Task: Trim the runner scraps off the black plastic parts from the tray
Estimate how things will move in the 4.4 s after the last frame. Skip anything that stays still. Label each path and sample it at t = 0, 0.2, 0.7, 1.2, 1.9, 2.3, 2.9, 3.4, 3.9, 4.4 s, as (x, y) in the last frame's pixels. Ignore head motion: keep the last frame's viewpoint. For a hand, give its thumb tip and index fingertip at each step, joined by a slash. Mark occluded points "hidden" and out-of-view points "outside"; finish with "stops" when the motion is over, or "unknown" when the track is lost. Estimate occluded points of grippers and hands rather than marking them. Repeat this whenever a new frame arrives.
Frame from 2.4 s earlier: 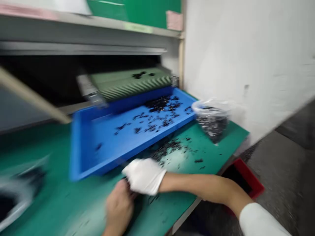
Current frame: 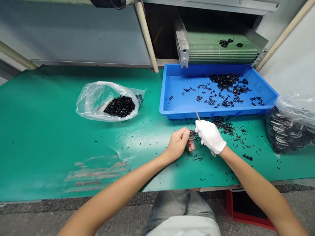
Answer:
thin metal trimming knife: (199, 119) (200, 121) (213, 115) (222, 110) (222, 111) (222, 111) (208, 135) (192, 129) (204, 132) (195, 130)
handful of round black plastic parts: (191, 136) (182, 133) (191, 90) hidden hidden hidden (179, 132) hidden hidden hidden
round black plastic part: hidden hidden hidden hidden (206, 82) (202, 93) (191, 129) (186, 140) (186, 138) (184, 139)
left hand: (192, 131)/(189, 140) (185, 128)/(180, 132) (197, 83)/(193, 87) (223, 87)/(217, 85) (206, 86)/(205, 83) unknown
right hand: (196, 121)/(197, 132) (196, 126)/(197, 130) (208, 112)/(210, 121) (216, 106)/(215, 116) (217, 106)/(214, 116) (217, 105)/(215, 115) (196, 126)/(193, 126) (185, 134)/(188, 139) (193, 127)/(192, 126) (184, 135)/(188, 138)

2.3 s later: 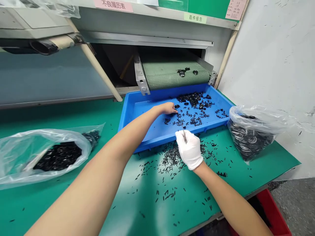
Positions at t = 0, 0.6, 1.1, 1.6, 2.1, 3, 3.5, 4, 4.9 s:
thin metal trimming knife: (185, 136) (171, 171) (152, 168) (167, 166) (158, 167) (165, 154) (168, 146) (177, 135) (158, 174)
handful of round black plastic parts: hidden (138, 176) hidden hidden hidden (129, 180) (120, 142) hidden hidden
round black plastic part: (169, 118) (151, 169) (147, 185) (149, 179) (145, 183) hidden hidden hidden hidden
right hand: (178, 133)/(179, 142) (152, 167)/(154, 164) (142, 179)/(151, 181) (154, 164)/(156, 161) (143, 179)/(152, 178) (161, 165)/(164, 165) (165, 152)/(168, 158) (174, 137)/(170, 140) (149, 187)/(151, 185)

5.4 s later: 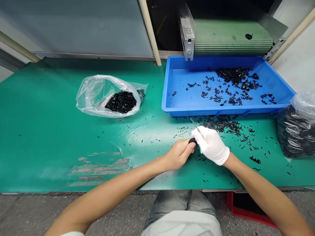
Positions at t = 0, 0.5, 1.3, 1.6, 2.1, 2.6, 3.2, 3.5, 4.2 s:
thin metal trimming knife: (196, 128) (200, 125) (222, 119) (230, 118) (232, 117) (231, 118) (206, 138) (207, 131) (197, 129)
handful of round black plastic parts: (192, 143) (181, 139) (208, 77) hidden hidden hidden hidden hidden hidden
round black plastic part: hidden hidden hidden hidden hidden hidden (192, 128) (194, 132) (192, 143)
left hand: (195, 143)/(189, 154) (184, 135)/(189, 142) (214, 73)/(218, 73) (223, 80)/(221, 78) (222, 79)/(221, 75) (220, 76)/(217, 77) (185, 129)/(193, 125) (190, 135)/(196, 127) (191, 140)/(186, 150)
right hand: (194, 132)/(195, 140) (201, 132)/(197, 131) (213, 110)/(210, 108) (229, 101)/(224, 100) (234, 101)/(227, 100) (234, 100)/(228, 99) (195, 128)/(190, 124) (195, 124)/(197, 126) (190, 138)/(193, 142)

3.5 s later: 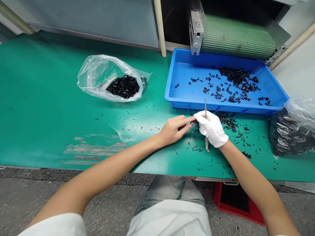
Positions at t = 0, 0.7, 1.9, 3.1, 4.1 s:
thin metal trimming knife: (206, 123) (197, 120) (204, 111) (227, 116) (199, 116)
round black plastic part: (194, 123) (191, 132) hidden hidden hidden
left hand: (190, 125)/(196, 118) (191, 129)/(184, 138) (178, 108)/(173, 109) (218, 65)/(217, 69) (193, 130)/(188, 140)
right hand: (196, 115)/(198, 118) (190, 128)/(192, 131) (199, 117)/(198, 118) (228, 100)/(217, 98) (193, 120)/(195, 128)

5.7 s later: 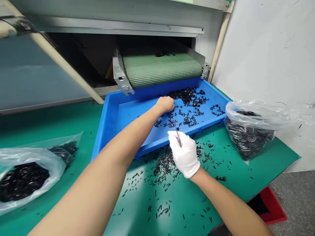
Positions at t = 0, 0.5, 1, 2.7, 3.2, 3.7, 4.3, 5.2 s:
thin metal trimming knife: (179, 138) (168, 149) (155, 162) (160, 156) hidden hidden (159, 161) (170, 161)
handful of round black plastic parts: hidden (133, 197) (123, 217) (134, 184) hidden hidden hidden hidden
left hand: (173, 106)/(171, 106) (144, 173)/(139, 184) (131, 185)/(136, 207) (142, 162)/(143, 172) (260, 76)/(263, 90) (248, 92)/(251, 107) outside (68, 225)/(73, 215)
right hand: (171, 135)/(166, 137) (148, 173)/(142, 161) (139, 181)/(144, 174) (154, 165)/(156, 164) unknown

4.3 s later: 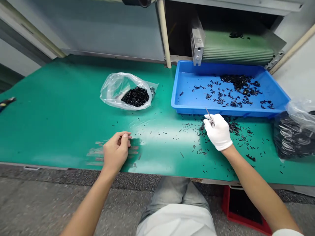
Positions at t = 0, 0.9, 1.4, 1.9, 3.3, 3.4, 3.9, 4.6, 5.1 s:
thin metal trimming knife: (210, 117) (220, 119) (227, 120) (226, 117) (252, 102) (239, 108) (199, 127) (200, 124) (203, 123)
pile of black plastic parts: (237, 81) (237, 81) (239, 79) (221, 90) (203, 100) stops
round black plastic part: hidden hidden hidden hidden (196, 89) (197, 109) (191, 125) (194, 130) (188, 127)
left hand: (126, 135)/(130, 136) (166, 121)/(166, 119) (238, 81)/(240, 75) (223, 96)/(226, 94) (195, 92)/(194, 92) (195, 109)/(193, 111) (193, 126)/(188, 127) (197, 129)/(194, 140) (192, 126)/(187, 129)
right hand: (207, 121)/(205, 117) (221, 125)/(216, 116) (230, 118)/(227, 114) (231, 114)/(228, 116) (245, 102)/(238, 103) (227, 110)/(225, 104) (191, 131)/(190, 127) (196, 129)/(197, 135) (201, 129)/(203, 132)

